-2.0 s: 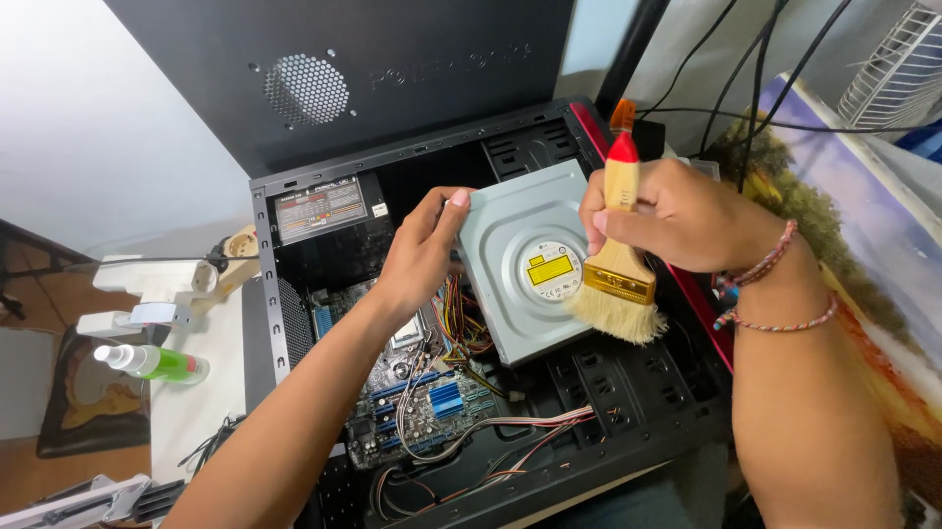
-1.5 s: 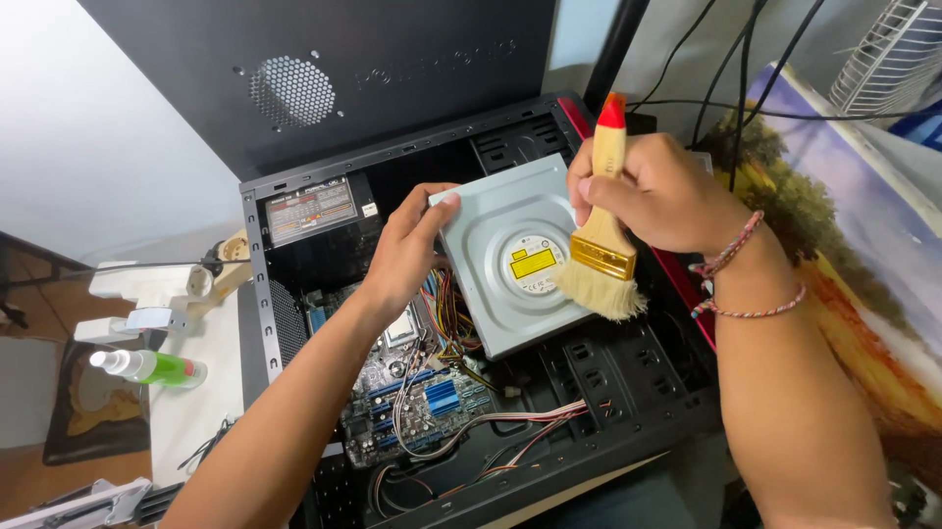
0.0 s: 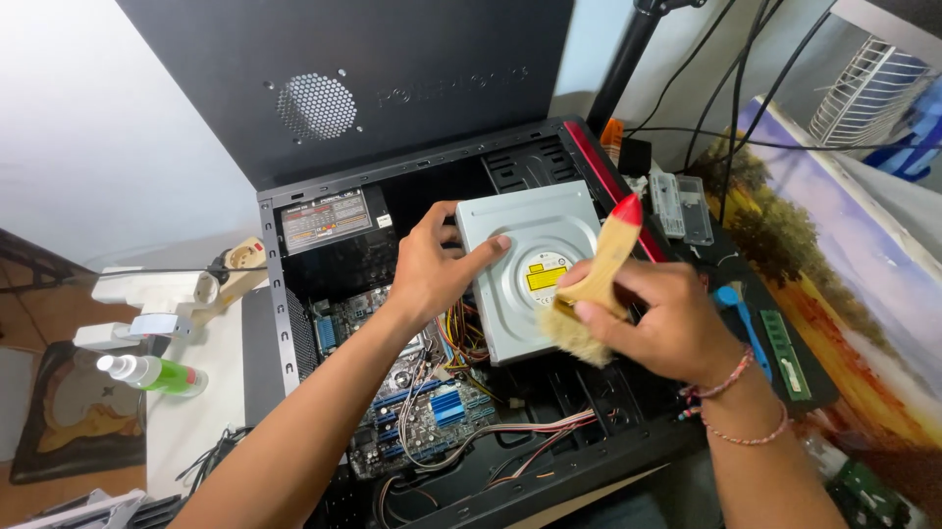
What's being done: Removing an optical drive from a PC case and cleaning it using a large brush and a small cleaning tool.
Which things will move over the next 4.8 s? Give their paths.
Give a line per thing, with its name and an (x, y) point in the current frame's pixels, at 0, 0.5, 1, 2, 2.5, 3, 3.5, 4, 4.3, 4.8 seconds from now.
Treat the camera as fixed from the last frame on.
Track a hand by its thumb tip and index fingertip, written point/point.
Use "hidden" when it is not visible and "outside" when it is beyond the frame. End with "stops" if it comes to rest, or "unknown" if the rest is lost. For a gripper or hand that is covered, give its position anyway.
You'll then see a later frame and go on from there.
silver optical drive: (537, 272) (539, 273) (543, 275) (541, 279) (545, 274) (547, 279) (556, 277) (557, 275) (563, 285) (567, 289)
large wooden brush with red tip: (601, 282) (565, 299) (565, 294) (569, 300) (601, 279) (596, 307) (640, 223) (530, 191) (548, 171) (511, 246)
left hand: (504, 242)/(462, 209) (509, 244)/(467, 209) (511, 248)/(470, 209) (514, 250)/(474, 210) (516, 248)/(473, 214) (517, 249)/(473, 213) (519, 245)/(476, 212) (487, 221)/(484, 220) (493, 224)/(488, 222) (494, 231)/(494, 224)
right hand: (582, 308)/(570, 282) (549, 329)/(535, 299) (548, 319)/(532, 292) (564, 337)/(560, 319) (595, 311)/(587, 293) (595, 334)/(578, 317) (632, 249)/(628, 230) (536, 222)/(550, 209) (546, 206)/(574, 203) (522, 284)/(503, 262)

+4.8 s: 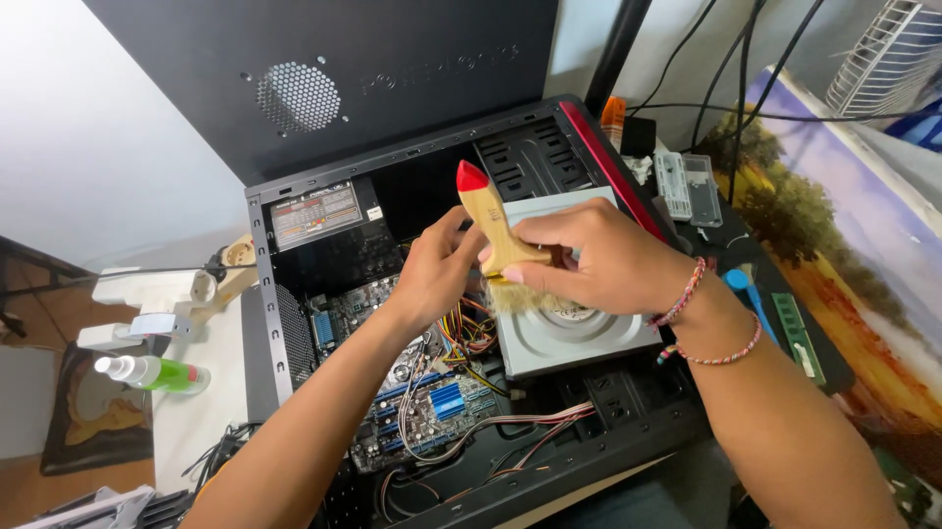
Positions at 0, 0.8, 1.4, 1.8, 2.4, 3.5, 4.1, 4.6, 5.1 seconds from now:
large wooden brush with red tip: (500, 241) (511, 283) (552, 175) (562, 177) (573, 159) (615, 153) (617, 179) (617, 185) (564, 262)
left hand: (487, 224)/(489, 216) (481, 229)/(485, 215) (446, 195)/(490, 218) (457, 202)/(486, 216) (446, 197)/(485, 214) (492, 226)/(492, 221) (495, 229)/(492, 220) (490, 229)/(488, 217) (486, 231)/(481, 221)
right hand: (513, 281)/(494, 257) (527, 315)/(565, 293) (529, 199)/(541, 162) (536, 201)/(545, 171) (548, 180)/(554, 149) (588, 179)/(596, 148) (589, 208)/(585, 195) (586, 208)/(577, 194) (546, 307)/(523, 281)

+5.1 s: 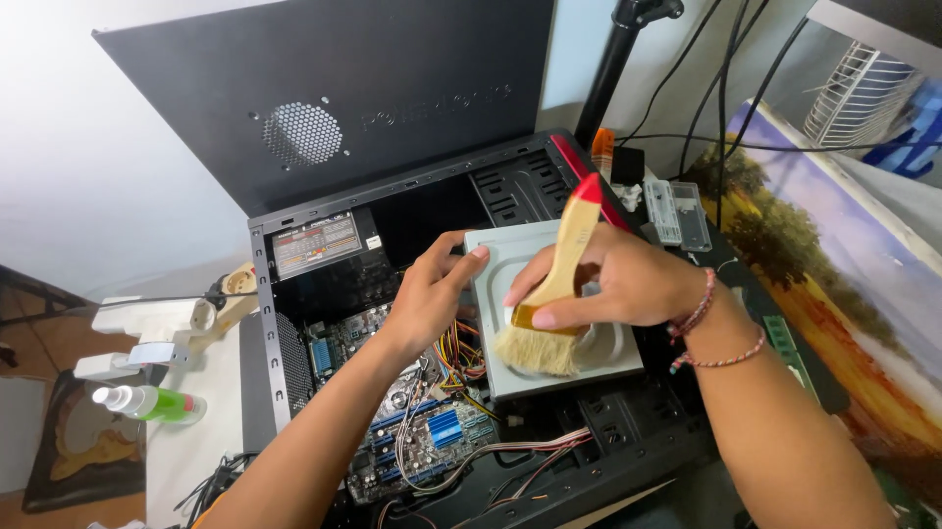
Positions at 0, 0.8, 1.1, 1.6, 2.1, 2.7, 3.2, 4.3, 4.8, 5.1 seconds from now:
large wooden brush with red tip: (558, 282) (561, 300) (540, 303) (547, 305) (577, 302) (650, 304) (676, 294) (637, 196) (635, 188) (628, 190)
left hand: (483, 251)/(478, 241) (483, 250)/(480, 240) (485, 249)/(482, 238) (484, 249)/(478, 236) (492, 252)/(481, 245) (498, 257)/(484, 245) (540, 306)/(548, 243) (553, 431)/(564, 271) (566, 428)/(564, 265) (573, 419)/(562, 264)
right hand: (541, 326)/(518, 300) (543, 349)/(524, 333) (517, 347)/(502, 333) (534, 342)/(524, 333) (561, 340)/(550, 328) (613, 331)/(609, 315) (638, 310)/(635, 296) (600, 204)/(608, 187) (598, 192)/(599, 181) (591, 194)/(592, 182)

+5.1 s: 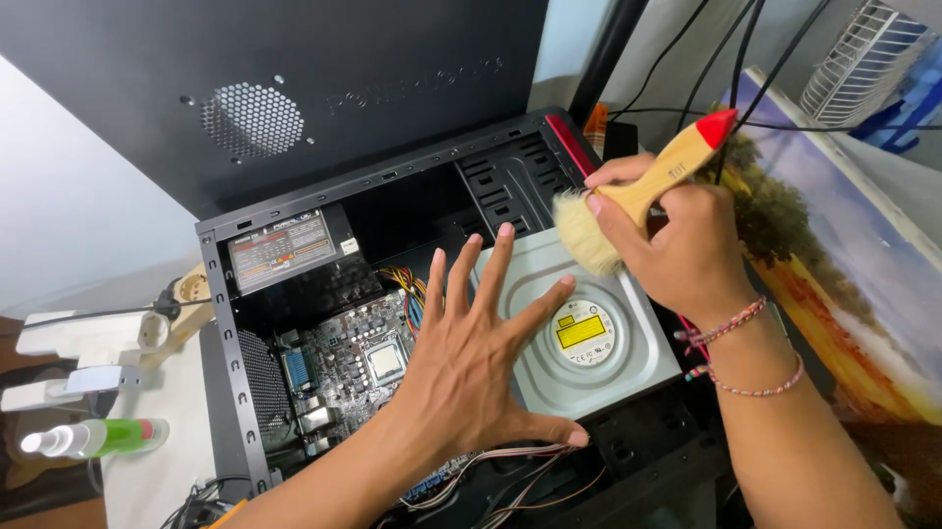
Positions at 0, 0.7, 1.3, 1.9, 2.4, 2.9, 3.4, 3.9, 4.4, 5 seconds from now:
large wooden brush with red tip: (640, 194) (692, 190) (714, 280) (689, 343) (741, 312) (547, 311) (591, 160) (567, 227) (598, 222) (636, 206)
left hand: (585, 458)/(565, 279) (583, 459)/(567, 279) (580, 452)/(562, 279) (579, 451)/(561, 279) (572, 460)/(559, 278) (547, 451)/(481, 239) (554, 405)/(447, 234) (539, 330)/(470, 242) (557, 347)/(478, 206) (539, 411)/(486, 202)
right hand: (597, 199)/(598, 185) (653, 193)/(659, 181) (667, 281)/(665, 268) (636, 347)/(632, 332) (681, 297)/(682, 280) (518, 346)/(505, 313) (555, 161)/(548, 130) (570, 237)/(536, 194) (550, 263)/(548, 202) (563, 257)/(575, 214)

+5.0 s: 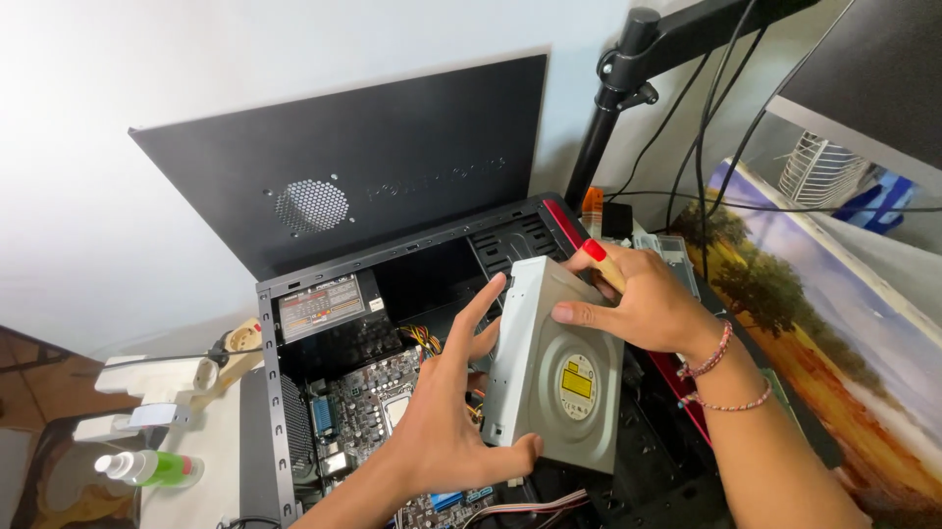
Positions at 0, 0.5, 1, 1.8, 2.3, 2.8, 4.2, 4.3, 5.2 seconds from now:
silver optical drive: (553, 367) (509, 366) (436, 450) (413, 411) (418, 393) (406, 384) (412, 397) (415, 399) (417, 405)
large wooden brush with red tip: (615, 275) (611, 286) (518, 358) (477, 324) (483, 320) (521, 283) (493, 316) (489, 324) (473, 360)
left hand: (526, 440)/(489, 271) (465, 398)/(449, 262) (446, 339)/(476, 323) (431, 364)/(459, 342) (393, 457)/(371, 407) (383, 449)/(355, 400) (391, 455)/(289, 354) (393, 458)/(296, 353) (394, 464)/(303, 352)
right hand: (555, 316)/(567, 280) (559, 362)/(544, 306) (483, 437)/(454, 377) (458, 392)/(427, 346) (460, 387)/(437, 341) (519, 236)/(489, 264) (449, 341)/(443, 308) (443, 354)/(436, 316) (430, 391)/(414, 356)

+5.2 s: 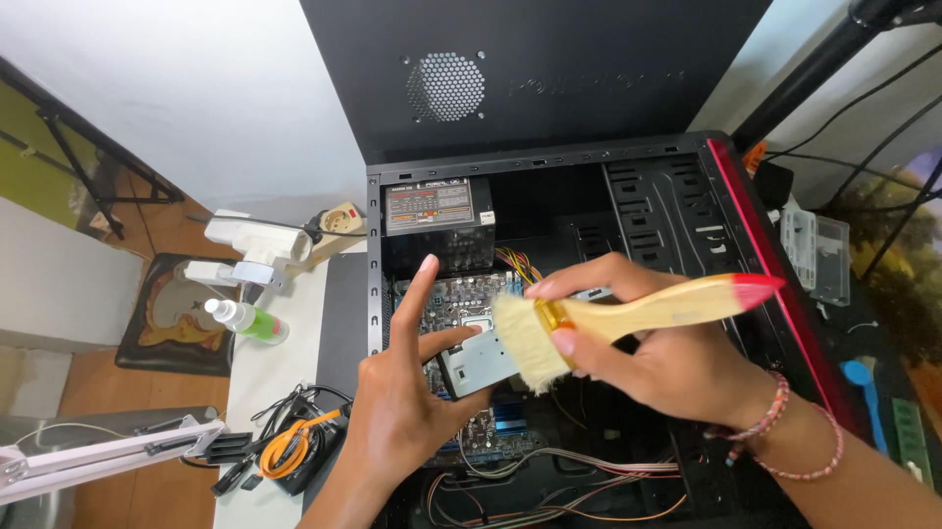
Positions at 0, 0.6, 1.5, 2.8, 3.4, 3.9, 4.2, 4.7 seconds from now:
silver optical drive: (525, 345) (525, 337) (524, 343) (522, 341) (525, 339) (525, 335) (527, 334) (511, 318)
large wooden brush with red tip: (621, 319) (704, 260) (660, 288) (631, 296) (616, 278) (666, 248) (693, 230) (663, 260)
left hand: (485, 397)/(419, 256) (484, 383)/(418, 258) (487, 381)/(420, 262) (486, 389)/(421, 259) (491, 385)/(429, 261) (490, 383)/(427, 262) (487, 383)/(426, 264) (479, 358)/(411, 266)
right hand: (559, 339)/(549, 295) (637, 264)/(640, 235) (602, 301)/(590, 272) (573, 318)/(574, 278) (573, 293)/(567, 271) (618, 263)/(621, 239) (645, 233)/(643, 216) (626, 272)/(608, 216)

